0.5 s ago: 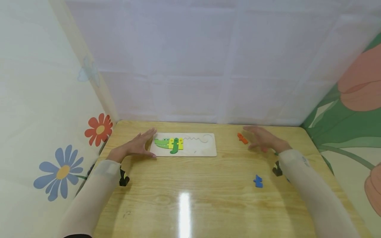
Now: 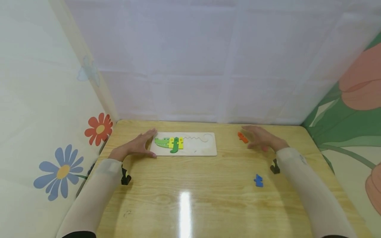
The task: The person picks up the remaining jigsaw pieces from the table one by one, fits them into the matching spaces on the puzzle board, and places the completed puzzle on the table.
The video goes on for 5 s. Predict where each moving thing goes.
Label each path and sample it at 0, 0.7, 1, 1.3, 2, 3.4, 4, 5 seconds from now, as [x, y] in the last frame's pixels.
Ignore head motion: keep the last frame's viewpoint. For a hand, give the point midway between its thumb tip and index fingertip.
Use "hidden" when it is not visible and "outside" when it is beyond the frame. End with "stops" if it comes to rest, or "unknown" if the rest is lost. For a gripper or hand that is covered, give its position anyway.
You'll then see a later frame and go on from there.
right hand: [239, 137] [236, 137] [236, 138] [235, 139] [235, 140] [233, 141] [234, 140] [230, 137]

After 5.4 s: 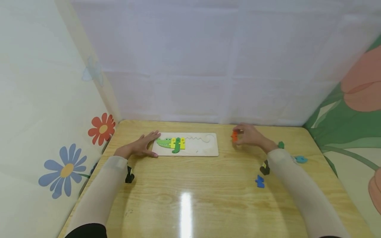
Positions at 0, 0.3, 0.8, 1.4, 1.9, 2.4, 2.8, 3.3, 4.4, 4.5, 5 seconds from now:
orange puzzle piece: [235, 136] [232, 136] [226, 138] [219, 137] [214, 138] [210, 139] [205, 139] [199, 140] [193, 142] stops
right hand: [228, 137] [225, 137] [219, 139] [212, 140] [207, 140] [202, 140] [198, 140] [192, 142] [185, 143] stops

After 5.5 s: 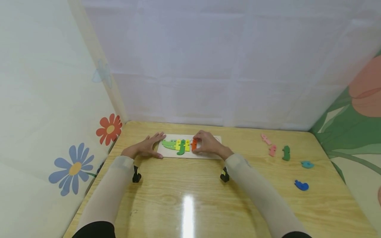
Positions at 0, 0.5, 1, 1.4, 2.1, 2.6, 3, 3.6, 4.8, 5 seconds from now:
right hand: [187, 146] [186, 146] [185, 146] [185, 146] [184, 146] [184, 146] [183, 146] [183, 145] [193, 143] [196, 144]

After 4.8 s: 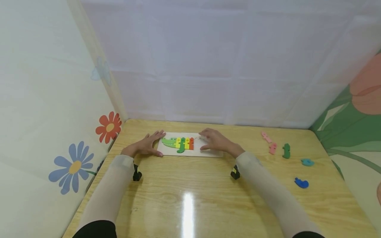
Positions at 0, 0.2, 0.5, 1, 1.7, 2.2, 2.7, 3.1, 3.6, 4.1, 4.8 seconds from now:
right hand: [193, 142] [196, 142] [200, 141] [212, 139] [229, 137] [240, 134] [248, 133] [253, 134] [256, 136] stops

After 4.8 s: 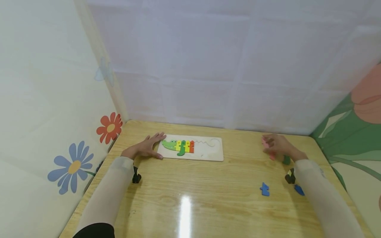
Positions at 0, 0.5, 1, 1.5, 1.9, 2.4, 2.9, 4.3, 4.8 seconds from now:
right hand: [257, 143] [256, 143] [256, 144] [255, 144] [256, 144] [256, 144] [257, 144] [253, 142] [250, 141]

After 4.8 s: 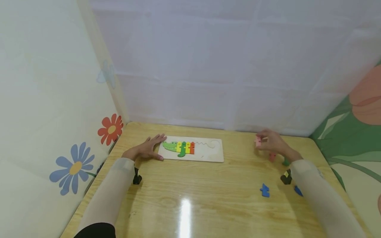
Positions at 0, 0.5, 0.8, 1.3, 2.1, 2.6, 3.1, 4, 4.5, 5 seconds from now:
long light pink puzzle piece: [258, 141] [252, 141] [250, 141] [244, 141] [233, 142] [225, 143] [217, 144] [206, 145] [203, 146] [200, 146]
right hand: [250, 142] [244, 142] [242, 142] [236, 141] [225, 143] [217, 143] [209, 144] [198, 146] [195, 146] [191, 146]

